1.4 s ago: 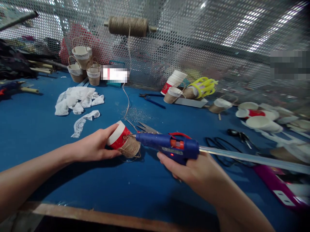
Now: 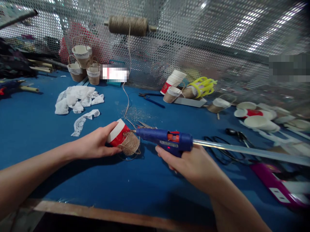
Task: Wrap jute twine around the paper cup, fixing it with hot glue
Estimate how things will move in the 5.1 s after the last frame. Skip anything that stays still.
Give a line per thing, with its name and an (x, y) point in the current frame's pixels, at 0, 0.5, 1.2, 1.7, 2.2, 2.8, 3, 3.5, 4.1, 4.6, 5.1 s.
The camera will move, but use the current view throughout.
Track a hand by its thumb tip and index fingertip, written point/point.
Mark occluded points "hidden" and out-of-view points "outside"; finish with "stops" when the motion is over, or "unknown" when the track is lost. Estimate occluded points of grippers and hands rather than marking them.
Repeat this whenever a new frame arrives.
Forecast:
red and white paper cup wrapped in twine: (124, 137) (124, 136) (122, 130) (121, 135) (125, 149) (125, 151) (126, 152) (126, 155) (128, 157) (130, 149) (126, 144)
blue hot glue gun: (168, 140) (178, 116) (168, 118) stops
jute twine strand: (127, 110) (127, 110) (127, 110) (140, 138) (143, 142) (144, 144) (143, 144) (141, 146) (140, 145) (140, 139) (135, 140)
left hand: (122, 150)/(125, 135) (123, 147)/(124, 130) (122, 141)/(123, 125) (121, 145)/(122, 134) (123, 161)/(127, 150) (124, 163)/(126, 152) (123, 164)/(127, 152) (124, 168)/(127, 155) (120, 171)/(127, 158) (123, 163)/(128, 147) (130, 156)/(128, 154)
right hand: (157, 148)/(158, 150) (168, 119)/(171, 124) (153, 115)/(151, 122) (142, 139)/(144, 142) (144, 140)/(146, 146) (145, 143)/(148, 150) (143, 143)/(147, 150) (141, 145)/(143, 150) (138, 145)/(140, 149) (140, 138)/(143, 146) (133, 147)/(138, 150)

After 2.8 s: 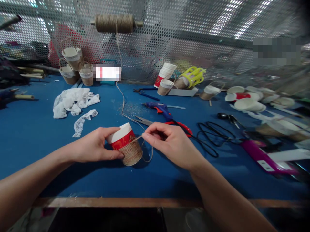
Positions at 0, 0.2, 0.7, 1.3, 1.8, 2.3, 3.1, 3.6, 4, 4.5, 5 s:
red and white paper cup wrapped in twine: (126, 144) (127, 145) (127, 147) (129, 149) (130, 142) (126, 138) (127, 142) (131, 145) (130, 144) (128, 141) (118, 121)
jute twine strand: (141, 135) (140, 136) (139, 137) (138, 136) (138, 131) (134, 132) (132, 133) (135, 133) (134, 134) (135, 135) (139, 141)
left hand: (126, 155)/(127, 145) (126, 156)/(128, 145) (126, 159)/(128, 148) (123, 163)/(128, 150) (125, 155)/(128, 141) (131, 148)/(129, 147) (128, 150)/(127, 151) (127, 139)/(131, 141) (131, 150)/(132, 144) (129, 147)/(130, 146) (118, 131)/(120, 130)
right hand: (143, 135)/(147, 141) (142, 135)/(145, 141) (140, 137)/(143, 142) (137, 137)/(139, 141) (138, 130)/(142, 138) (133, 140)/(138, 143) (134, 138)/(139, 143) (135, 133)/(139, 138) (136, 133)/(140, 138) (137, 133)/(139, 135) (142, 143)/(141, 151)

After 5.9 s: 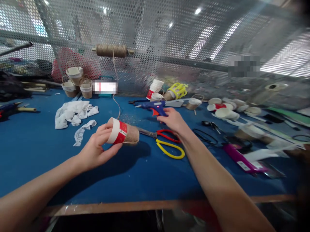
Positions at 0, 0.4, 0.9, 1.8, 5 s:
red and white paper cup wrapped in twine: (123, 132) (122, 139) stops
blue hot glue gun: (156, 108) (160, 129) (158, 134) (154, 143) (157, 143)
right hand: (156, 117)/(157, 113) (150, 138)/(152, 142) unknown

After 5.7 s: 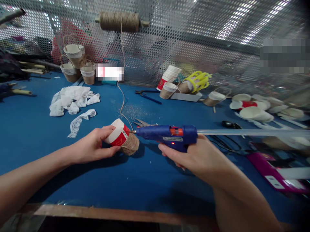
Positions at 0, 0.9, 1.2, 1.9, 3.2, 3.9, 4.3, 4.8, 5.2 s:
red and white paper cup wrapped in twine: (123, 137) (122, 137) (122, 136) (119, 125) (119, 129) (123, 150) (124, 155) (124, 158) (124, 160)
blue hot glue gun: (171, 137) (168, 134) (171, 136) (173, 110) (165, 117) stops
jute twine strand: (123, 108) (123, 108) (123, 108) (123, 108) (136, 134) (142, 143) (141, 144) (139, 146) (138, 143)
left hand: (121, 147)/(120, 147) (121, 147)/(120, 147) (121, 147)/(120, 145) (117, 135)/(116, 132) (117, 138)/(118, 136) (119, 157)/(122, 155) (119, 161)/(121, 159) (117, 165)/(120, 162) (115, 169)/(119, 164)
right hand: (158, 144)/(168, 157) (158, 143)/(167, 155) (158, 146)/(167, 156) (166, 113)/(168, 122) (140, 137)/(141, 138) (145, 140)/(148, 147) (142, 141)/(146, 146) (140, 145)/(143, 150) (138, 147)/(141, 152)

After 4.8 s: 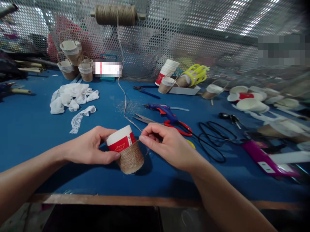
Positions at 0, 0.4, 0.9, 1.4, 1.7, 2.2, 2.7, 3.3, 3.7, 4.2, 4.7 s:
red and white paper cup wrapped in twine: (125, 150) (125, 152) (126, 150) (127, 142) (126, 135) (125, 135) (124, 135) (125, 140) (126, 145) (123, 136) (124, 131)
jute twine strand: (139, 138) (138, 135) (135, 131) (135, 129) (134, 125) (133, 125) (133, 125) (134, 129) (135, 131) (133, 119) (129, 113)
left hand: (119, 156)/(121, 154) (117, 160)/(121, 155) (115, 156)/(122, 153) (118, 153)/(118, 150) (125, 146)/(126, 141) (128, 142)/(127, 139) (127, 144)/(128, 141) (126, 142)/(127, 140) (125, 149)/(128, 145) (124, 137)/(126, 132) (125, 138)/(126, 134)
right hand: (140, 137)/(144, 142) (139, 139)/(141, 144) (136, 136)/(137, 148) (135, 131)/(130, 140) (131, 132)/(130, 131) (128, 134)/(130, 131) (128, 133)/(129, 131) (132, 132)/(134, 131) (135, 130)/(141, 137) (135, 129)/(136, 121) (127, 143)/(129, 125)

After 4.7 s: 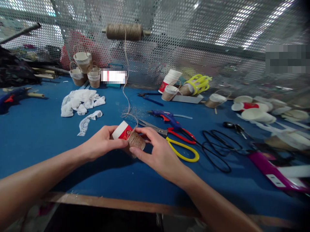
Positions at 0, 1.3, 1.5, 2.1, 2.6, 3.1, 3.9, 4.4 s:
red and white paper cup wrapped in twine: (129, 136) (137, 145) (135, 142) (128, 131) (126, 132) stops
blue hot glue gun: (167, 117) (166, 116) (167, 114) (173, 135) (168, 144) (166, 145) (169, 144) (169, 143)
jute twine strand: (134, 119) (121, 112) stops
left hand: (130, 143)/(131, 139) (133, 152)/(134, 150) (132, 149)/(133, 147) (128, 138)/(128, 138) (129, 139)/(131, 138) (129, 139)/(131, 136) (129, 140)/(132, 134) (128, 141)/(130, 133)
right hand: (132, 148)/(134, 131) (166, 120)/(168, 119) (168, 118)/(171, 115) (161, 142)/(160, 144) (160, 147)/(156, 152) (160, 148)/(157, 153) (165, 146)/(159, 153) (173, 152)/(159, 153)

